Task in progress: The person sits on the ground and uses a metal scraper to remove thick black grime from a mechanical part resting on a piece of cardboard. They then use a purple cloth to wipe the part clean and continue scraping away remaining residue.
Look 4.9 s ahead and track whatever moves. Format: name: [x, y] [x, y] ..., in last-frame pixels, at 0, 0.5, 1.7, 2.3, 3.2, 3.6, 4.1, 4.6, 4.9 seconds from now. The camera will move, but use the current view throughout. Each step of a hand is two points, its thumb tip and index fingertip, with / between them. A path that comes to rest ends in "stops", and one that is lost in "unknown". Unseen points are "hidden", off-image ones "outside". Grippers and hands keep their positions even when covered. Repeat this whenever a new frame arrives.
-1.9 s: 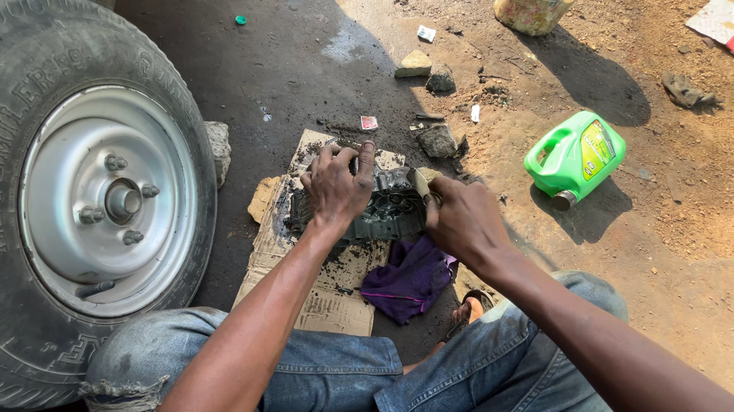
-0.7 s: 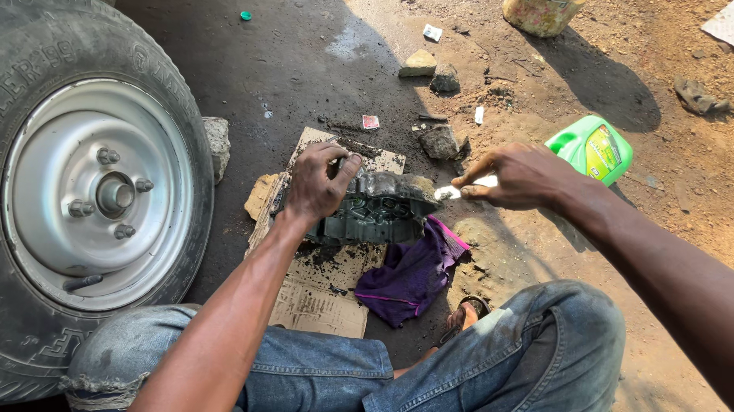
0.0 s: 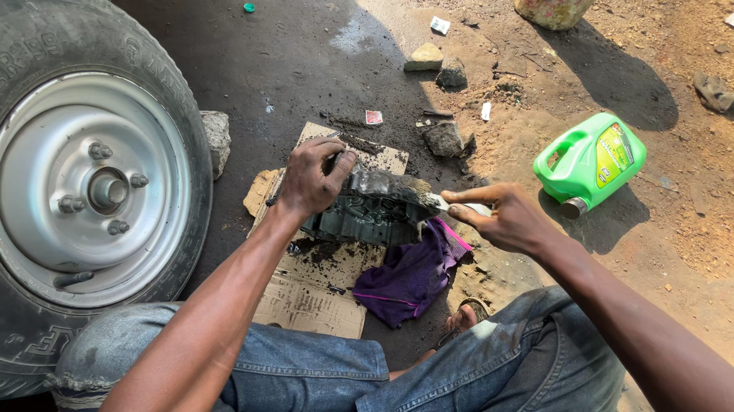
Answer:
flat metal scraper blade: [461, 207] [471, 207] [458, 195] [452, 181] [467, 200] [454, 214] [447, 208] [471, 191] [459, 207]
left hand: [351, 157]/[343, 152] [353, 159]/[343, 148] [362, 165]/[351, 152] [368, 165]/[358, 159] [367, 148]/[351, 160] [368, 150]/[350, 158] [361, 149]/[343, 165] [359, 151]/[345, 157] [360, 150]/[343, 156]
right hand: [455, 214]/[445, 196] [470, 204]/[463, 191] [458, 189]/[449, 176] [442, 187]/[440, 179] [451, 202]/[452, 189] [440, 219]/[436, 200] [432, 209]/[429, 194] [460, 194]/[461, 180] [439, 219]/[448, 201]

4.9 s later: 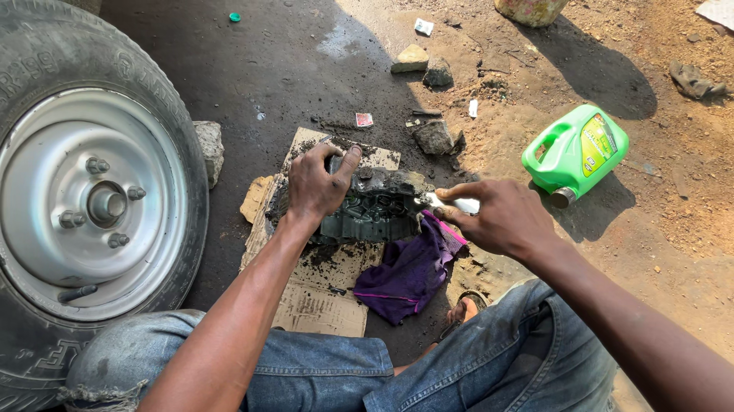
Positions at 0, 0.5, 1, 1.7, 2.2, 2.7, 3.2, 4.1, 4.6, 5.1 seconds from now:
flat metal scraper blade: [455, 204] [451, 203] [439, 210] [430, 210] [457, 199] [482, 194] [470, 188] [447, 177] [432, 177] [444, 167]
left hand: [356, 153]/[339, 159] [358, 156]/[342, 159] [358, 157]/[339, 163] [352, 150]/[338, 161] [350, 150]/[338, 167] [359, 155]/[345, 173] [356, 158]/[341, 156] [358, 151]/[354, 155] [386, 198]/[378, 123] [372, 184]/[368, 128]
right hand: [437, 216]/[445, 199] [437, 211]/[435, 194] [420, 213]/[423, 204] [439, 195]/[420, 212] [458, 205]/[456, 217] [488, 191]/[490, 206] [480, 205]/[492, 215] [447, 177]/[454, 179] [426, 178]/[430, 165] [438, 172]/[443, 160]

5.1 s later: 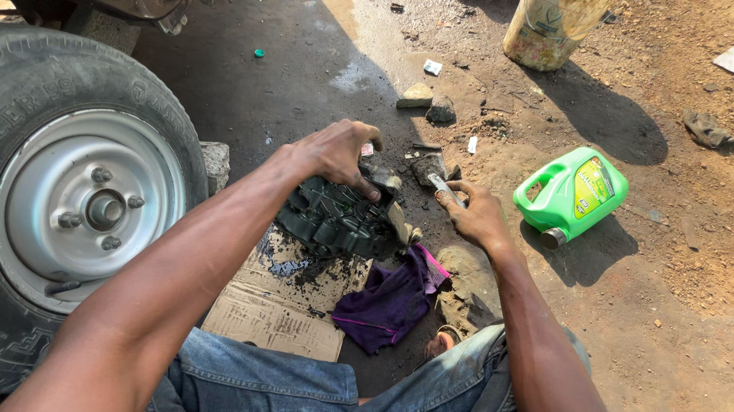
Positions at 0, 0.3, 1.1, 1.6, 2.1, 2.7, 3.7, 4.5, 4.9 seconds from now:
flat metal scraper blade: [447, 191] [439, 197] [403, 215] [411, 220] [419, 223] [427, 227] [406, 205] [433, 220] [405, 221]
left hand: [373, 202]/[375, 149] [331, 195]/[337, 156] [348, 141]/[328, 171] [341, 131]/[322, 169] [352, 133]/[333, 172] [348, 120]/[330, 167] [359, 138]/[336, 172] [350, 136]/[327, 168] [353, 137]/[333, 178]
right hand: [440, 196]/[447, 184] [436, 211]/[430, 185] [396, 221]/[388, 215] [407, 225]/[394, 211] [410, 232]/[397, 215] [416, 230]/[405, 215] [392, 208]/[388, 198] [425, 223]/[416, 211] [395, 221]/[383, 207]

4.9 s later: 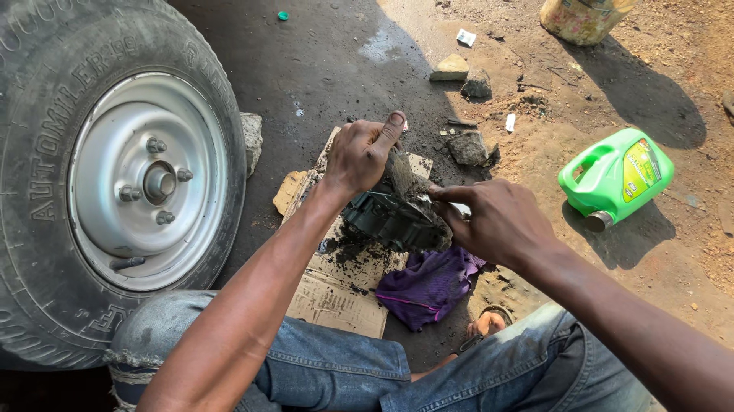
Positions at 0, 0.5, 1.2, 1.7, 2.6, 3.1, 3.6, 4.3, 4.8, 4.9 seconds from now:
grimy black metal engine casing: [391, 207] [386, 204] [390, 203] [394, 204] [389, 201] [396, 205] [407, 206] stops
flat metal scraper blade: [451, 206] [425, 194] [413, 176] [416, 181] [413, 173] [461, 183] [423, 161] [451, 175] [432, 159] [445, 162]
left hand: [397, 119]/[371, 161] [382, 110]/[368, 154] [378, 115]/[376, 159] [377, 111]/[377, 157] [371, 117]/[374, 159] [379, 114]/[377, 157] [394, 129]/[393, 165] [392, 119]/[392, 162] [399, 126]/[392, 166] [393, 123]/[385, 163]
right hand: [441, 206]/[427, 191] [423, 182]/[420, 174] [413, 179]/[408, 180] [420, 178]/[413, 178] [417, 171]/[413, 185] [461, 176]/[454, 195] [426, 156]/[416, 170] [453, 173]/[446, 183] [429, 155]/[434, 170] [446, 164]/[447, 168]

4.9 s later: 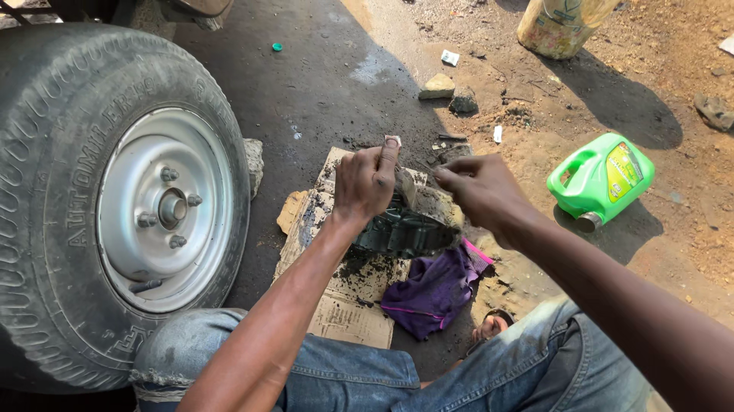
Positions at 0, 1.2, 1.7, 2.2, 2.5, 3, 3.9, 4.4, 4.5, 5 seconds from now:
grimy black metal engine casing: [404, 216] [398, 228] [409, 220] [411, 221] [411, 221] [407, 223] [405, 224] [410, 228] stops
flat metal scraper blade: [438, 175] [459, 163] [445, 168] [443, 167] [438, 168] [436, 170] [438, 168] [450, 158] [436, 163] [445, 164]
left hand: [387, 141]/[382, 178] [395, 154]/[381, 188] [392, 151]/[385, 187] [394, 150]/[388, 187] [397, 150]/[388, 187] [388, 147]/[380, 186] [392, 153]/[381, 187] [400, 150]/[388, 189] [399, 150]/[388, 187] [407, 153]/[390, 188]
right hand: [439, 176]/[440, 180] [514, 103]/[489, 119] [507, 124]/[489, 139] [507, 121]/[485, 137] [503, 118]/[483, 139] [510, 109]/[484, 137] [493, 101]/[474, 140] [521, 94]/[488, 131] [514, 91]/[484, 129] [512, 86]/[487, 137]

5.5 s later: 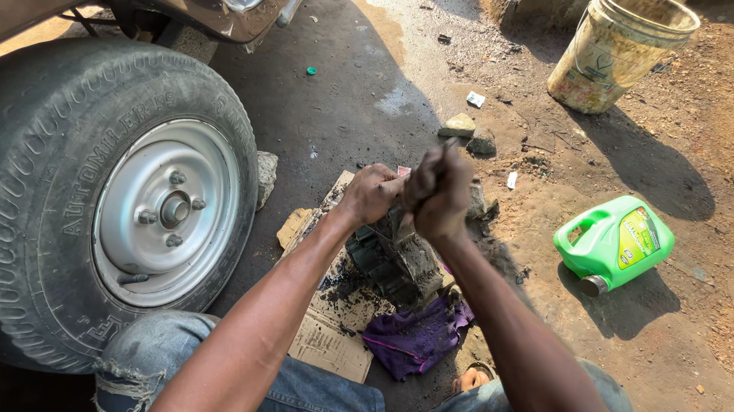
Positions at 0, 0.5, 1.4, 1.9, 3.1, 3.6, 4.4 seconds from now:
flat metal scraper blade: [416, 200] [432, 184] [434, 189] [440, 192] [455, 183] [469, 177] [458, 180]
left hand: [406, 180]/[386, 206] [410, 178]/[389, 206] [416, 193]/[400, 210] [416, 189]/[398, 210] [397, 176]/[382, 210] stops
right hand: [467, 147]/[446, 191] [481, 139]/[457, 183] [483, 136]/[455, 181] [496, 142]/[467, 182] [538, 126]/[499, 159] [537, 134]/[500, 166] [522, 133]/[487, 167]

